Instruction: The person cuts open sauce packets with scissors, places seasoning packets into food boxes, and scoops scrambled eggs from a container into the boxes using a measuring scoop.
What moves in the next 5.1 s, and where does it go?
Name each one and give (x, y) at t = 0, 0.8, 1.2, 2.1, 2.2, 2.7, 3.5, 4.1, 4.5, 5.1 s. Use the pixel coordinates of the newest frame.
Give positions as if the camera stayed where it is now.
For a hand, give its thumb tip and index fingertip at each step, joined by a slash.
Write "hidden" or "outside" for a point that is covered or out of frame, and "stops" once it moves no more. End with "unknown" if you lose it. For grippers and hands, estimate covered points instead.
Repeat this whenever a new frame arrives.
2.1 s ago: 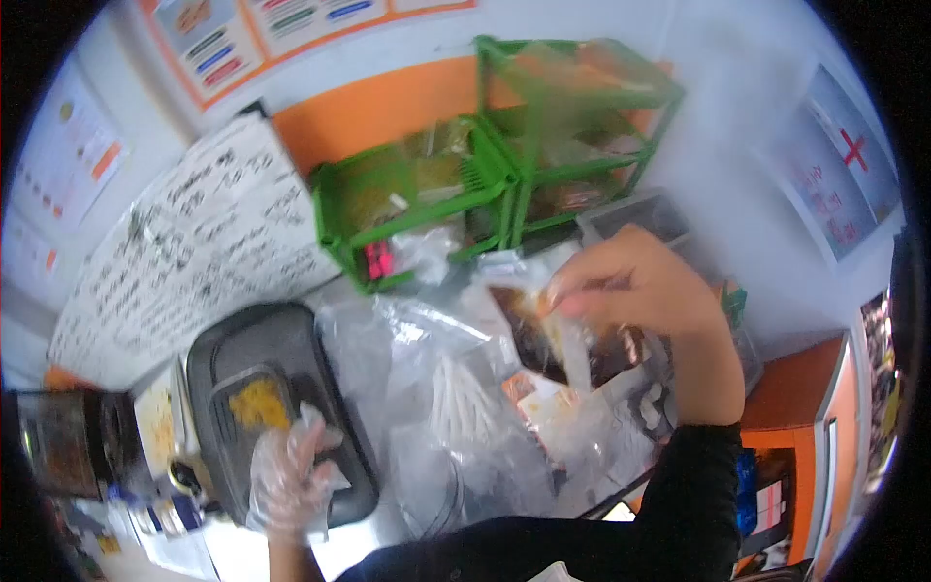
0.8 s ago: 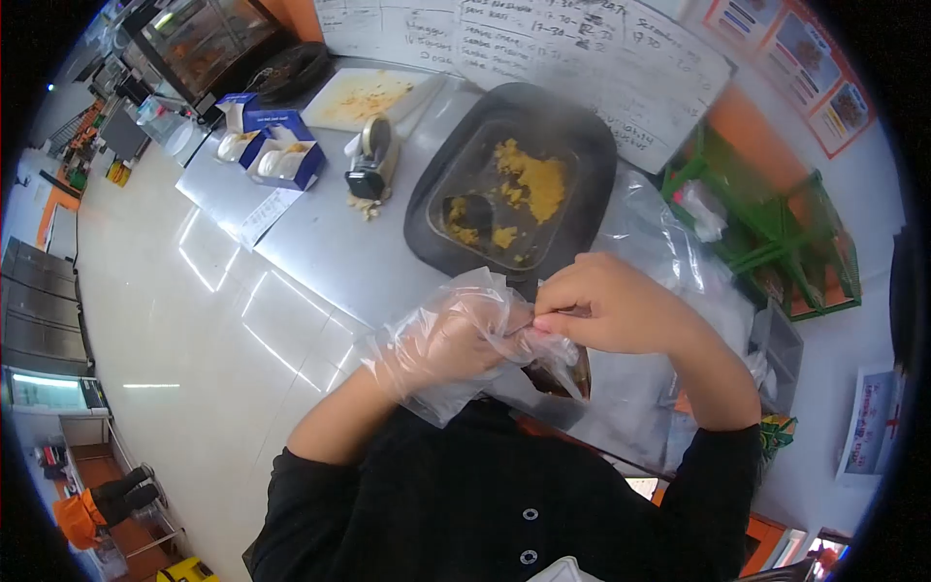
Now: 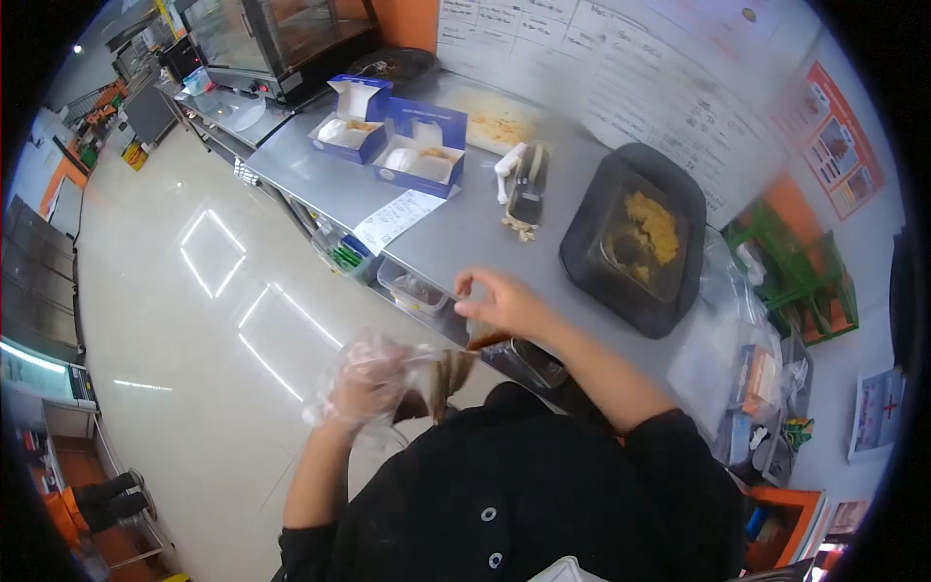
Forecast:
strip of brown sauce packets: (439, 383) (245, 264) (207, 219) (130, 184) (117, 181) (99, 179) (90, 173) (85, 158) (77, 158) (77, 155)
single brown sauce packet: (487, 339) (378, 140) hidden hidden hidden hidden hidden hidden hidden hidden
left hand: (407, 371)/(410, 361) (221, 271)/(221, 267) (195, 223)/(195, 218) (129, 184)/(135, 187) (115, 183)/(120, 184) (99, 182)/(100, 183) (88, 175)/(89, 176) (83, 159)/(84, 160) (75, 159)/(76, 160) (76, 156)/(76, 157)
right hand: (461, 311)/(460, 293) (397, 137)/(400, 136) (229, 204)/(231, 212) (123, 181)/(128, 181) (111, 180)/(115, 179) (93, 176)/(95, 175) (89, 171)/(90, 170) (86, 157)/(85, 157) (79, 156)/(79, 155) (79, 152)/(79, 152)

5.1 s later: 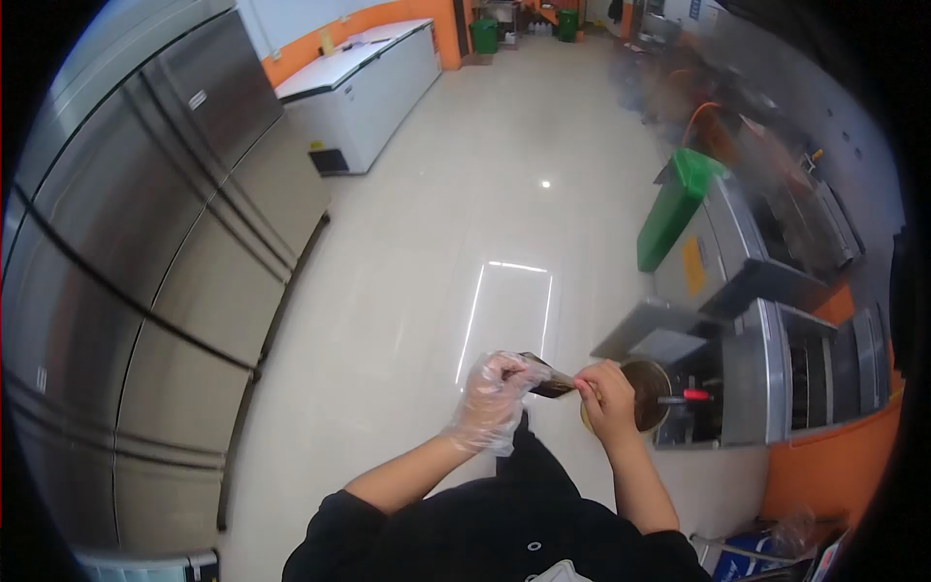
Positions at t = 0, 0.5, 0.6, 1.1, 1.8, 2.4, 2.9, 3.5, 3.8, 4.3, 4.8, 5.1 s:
strip of brown sauce packets: (547, 378) (531, 119) (527, 103) (596, 76) (634, 68) (679, 82) (675, 75) (670, 68) (649, 55) (641, 38) (638, 26) (645, 26)
black and grey scissors: hidden hidden hidden hidden hidden (785, 100) (792, 96) (801, 92) (748, 54) (696, 38) (653, 30) (649, 27)
left hand: (533, 372)/(526, 374) (519, 115)/(516, 110) (521, 102)/(518, 98) (594, 80)/(598, 80) (632, 58)/(635, 64) (670, 62)/(669, 67) unknown
right hand: (575, 385)/(581, 381) (539, 118)/(542, 111) (535, 105)/(538, 102) (598, 69)/(600, 71) (692, 67)/(692, 66) (791, 106)/(792, 107) unknown

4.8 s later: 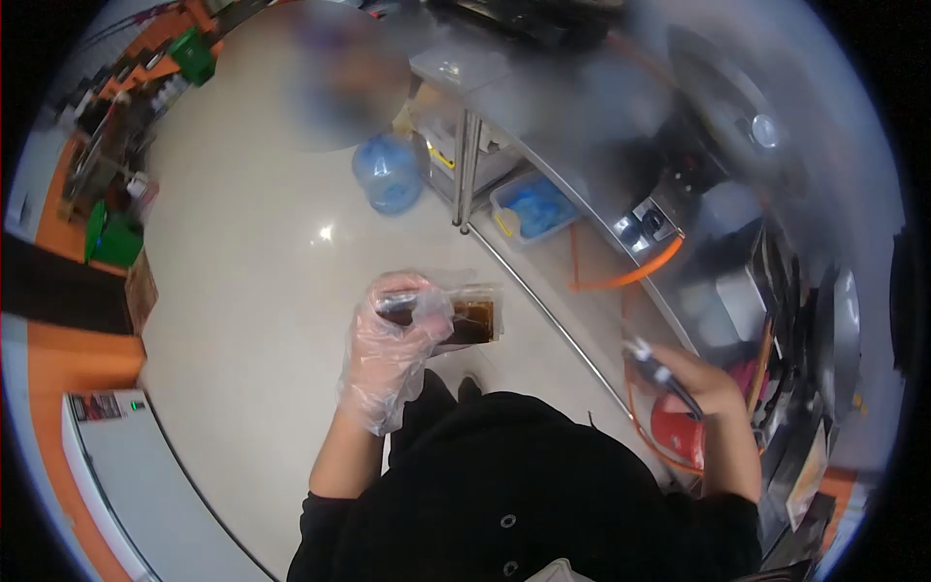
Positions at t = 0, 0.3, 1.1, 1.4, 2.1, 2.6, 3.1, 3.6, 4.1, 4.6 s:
strip of brown sauce packets: (460, 319) (469, 176) (494, 226) (501, 245) (522, 268) (537, 263) (521, 265) (511, 241) (537, 210) (531, 248)
black and grey scissors: (658, 372) (570, 248) (540, 285) (543, 308) (566, 334) (581, 332) (557, 334) (568, 332) (560, 315) (584, 304)
left hand: (453, 323)/(424, 286) (462, 166)/(460, 138) (499, 217)/(527, 194) (508, 234)/(519, 210) (505, 262)/(535, 233) (533, 262)/(549, 231) (512, 272)/(534, 243) (497, 243)/(515, 214) (514, 229)/(562, 231) (527, 257)/(537, 226)
right hand: (667, 412)/(652, 370) (607, 312)/(568, 319) (575, 371)/(487, 382) (570, 402)/(495, 401) (584, 431)/(508, 409) (628, 438)/(525, 423) (569, 428)/(524, 414) (578, 453)/(527, 412) (566, 415)/(526, 393) (622, 404)/(540, 405)

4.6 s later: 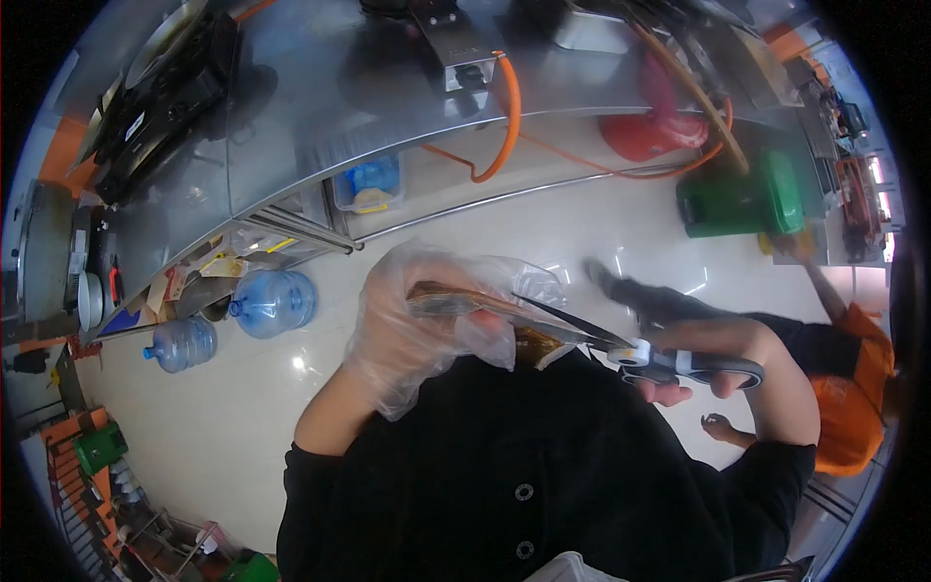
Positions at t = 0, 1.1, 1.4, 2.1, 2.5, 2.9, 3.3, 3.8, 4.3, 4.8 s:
strip of brown sauce packets: (502, 320) (496, 270) (329, 135) (312, 159) (307, 164) (311, 164) (314, 166) (268, 132) (233, 115) (210, 107)
black and grey scissors: (630, 354) (613, 275) (444, 139) (357, 172) (346, 171) (346, 171) (346, 169) (319, 154) (321, 122) (401, 122)
left hand: (509, 329)/(477, 296) (466, 269)/(456, 230) (313, 86)/(324, 90) (307, 131)/(314, 145) (302, 138)/(306, 149) (298, 141)/(308, 149) (306, 145)/(313, 149) (263, 122)/(264, 105) (235, 94)/(229, 96) (202, 122)/(190, 112)
right hand: (730, 392)/(653, 398) (716, 355)/(636, 341) (450, 175)/(444, 193) (357, 162)/(362, 199) (341, 159)/(354, 199) (340, 160)/(354, 200) (335, 164)/(354, 195) (319, 125)/(325, 185) (302, 93)/(315, 162) (384, 132)/(407, 128)

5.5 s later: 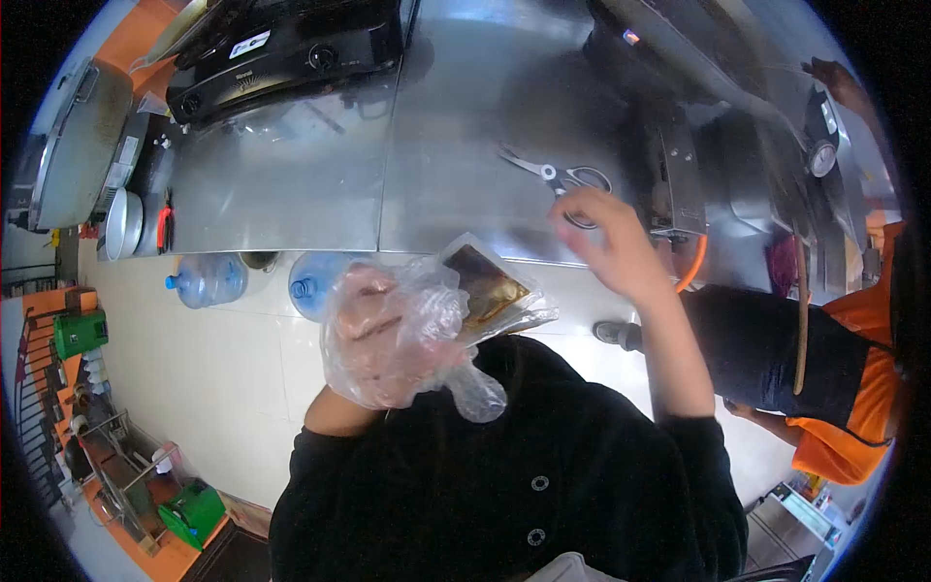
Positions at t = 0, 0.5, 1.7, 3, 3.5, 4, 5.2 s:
strip of brown sauce packets: (487, 291) (559, 317) (595, 342) outside (686, 569) (734, 562) (809, 502)
left hand: (462, 330)/(456, 314) (533, 358)/(540, 302) (560, 308)/(583, 297) (647, 577)/(651, 580) (694, 557)/(695, 556) (737, 557)/(737, 554) (812, 498)/(811, 497)
right hand: (559, 240)/(563, 217) (587, 296)/(585, 288) (611, 296)/(601, 313) outside/(644, 581) (690, 570)/(688, 566) (738, 564)/(737, 562) (811, 501)/(810, 501)

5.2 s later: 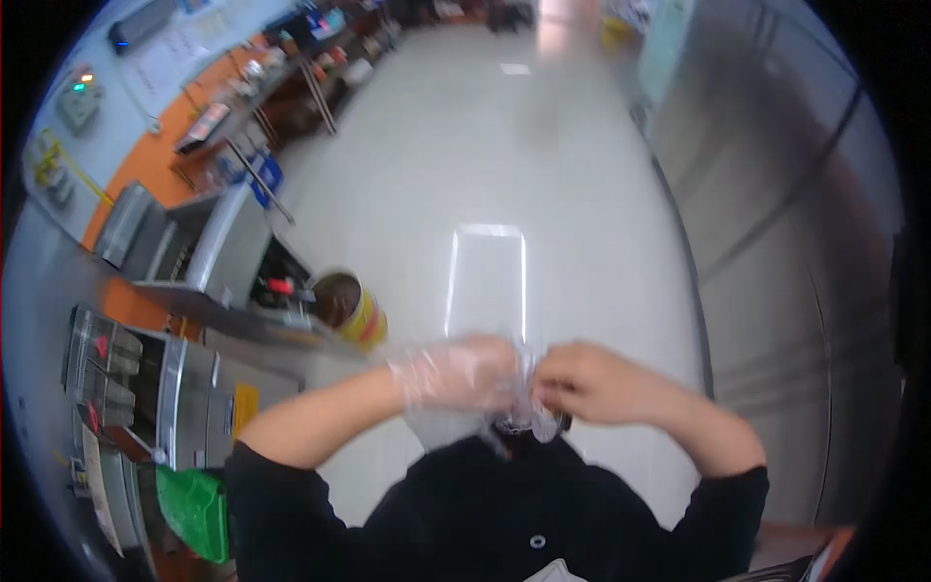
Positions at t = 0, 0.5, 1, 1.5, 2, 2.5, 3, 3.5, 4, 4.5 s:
strip of brown sauce packets: (535, 419) (507, 127) (500, 44) (465, 1) outside outside outside outside outside outside
left hand: (512, 397)/(513, 389) (480, 127)/(479, 131) (473, 50)/(472, 50) (458, 2)/(458, 4) outside outside outside outside outside outside
right hand: (536, 399)/(541, 395) (489, 122)/(492, 126) (485, 37)/(484, 41) outside/(463, 2) outside outside outside outside outside outside

